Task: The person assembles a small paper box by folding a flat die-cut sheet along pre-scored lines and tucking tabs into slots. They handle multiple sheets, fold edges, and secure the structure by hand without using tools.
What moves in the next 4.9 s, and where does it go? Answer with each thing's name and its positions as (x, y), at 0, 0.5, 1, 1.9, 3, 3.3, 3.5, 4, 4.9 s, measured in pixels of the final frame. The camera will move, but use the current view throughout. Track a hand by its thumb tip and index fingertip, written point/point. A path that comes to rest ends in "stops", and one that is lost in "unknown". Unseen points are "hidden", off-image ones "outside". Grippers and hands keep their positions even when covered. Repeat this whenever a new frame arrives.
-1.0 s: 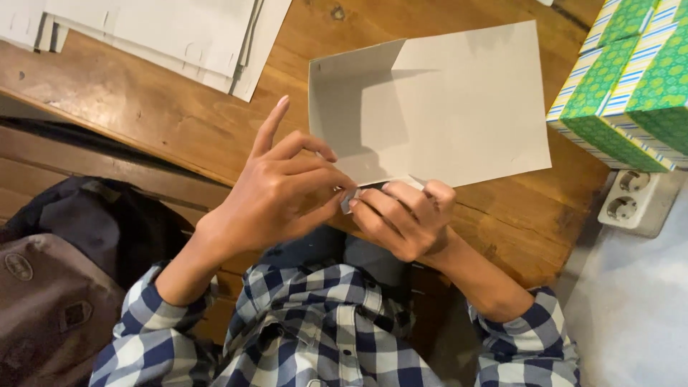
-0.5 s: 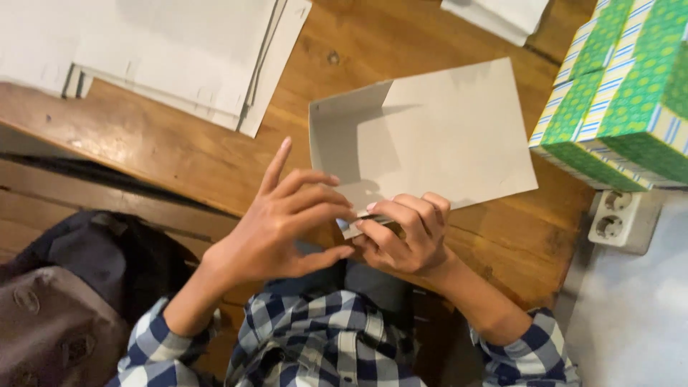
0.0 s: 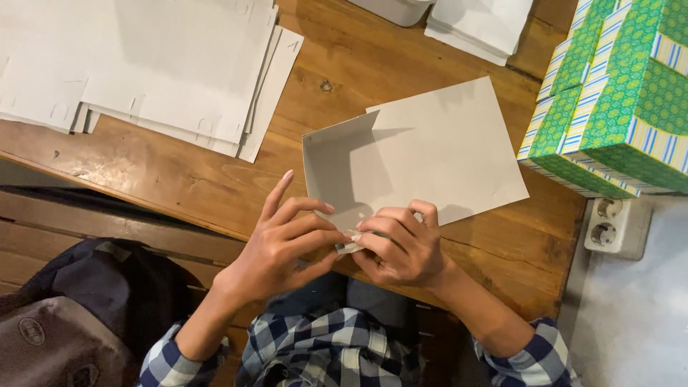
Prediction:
partly folded paper box: (406, 163) (412, 166) (418, 170) (422, 181) (382, 172) (384, 168) (386, 166) (383, 166) (371, 172)
left hand: (343, 247)/(344, 241) (346, 253)/(346, 246) (345, 252)/(342, 252) (347, 253)/(344, 252) (290, 209)/(296, 201) (313, 220)/(322, 218) (314, 224)/(320, 229) (317, 228)/(331, 235) (352, 246)/(344, 223)
right hand: (355, 237)/(359, 237) (351, 248)/(360, 241) (352, 248)/(363, 251) (353, 250)/(361, 249) (373, 248)/(377, 203) (377, 224)/(377, 219) (387, 213)/(385, 216) (377, 207)/(379, 214) (455, 212)/(479, 184)

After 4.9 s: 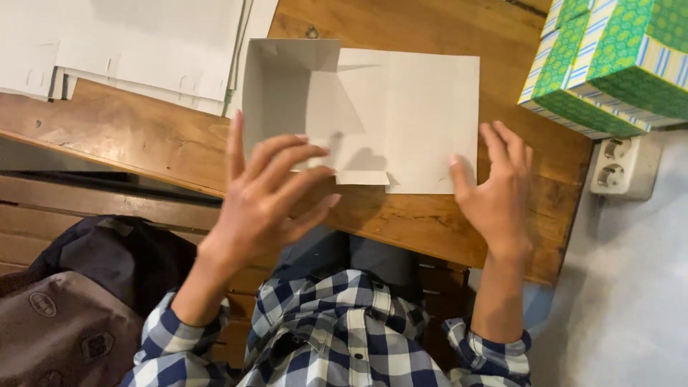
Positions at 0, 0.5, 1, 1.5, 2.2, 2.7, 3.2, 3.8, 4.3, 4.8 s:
partly folded paper box: (360, 118) (363, 117) (375, 159) (344, 170) (360, 121) (360, 116) (378, 136) (370, 146) (377, 160) (378, 159)
left hand: (345, 198)/(335, 173) (371, 179)/(383, 170) (359, 207)/(366, 208) (312, 222)/(327, 210) (273, 161)/(256, 120) (333, 183)/(325, 184) (329, 188)/(324, 200) (334, 175)/(323, 191) (323, 183)/(328, 183) (321, 185)/(327, 182)
right hand: (452, 160)/(476, 129) (477, 163)/(483, 136) (534, 153)/(530, 127) (419, 158)/(409, 135) (424, 160)/(451, 146) (422, 154)/(443, 124) (330, 179)/(332, 162) (336, 178)/(329, 164) (337, 185)/(332, 177) (344, 193)/(342, 178)

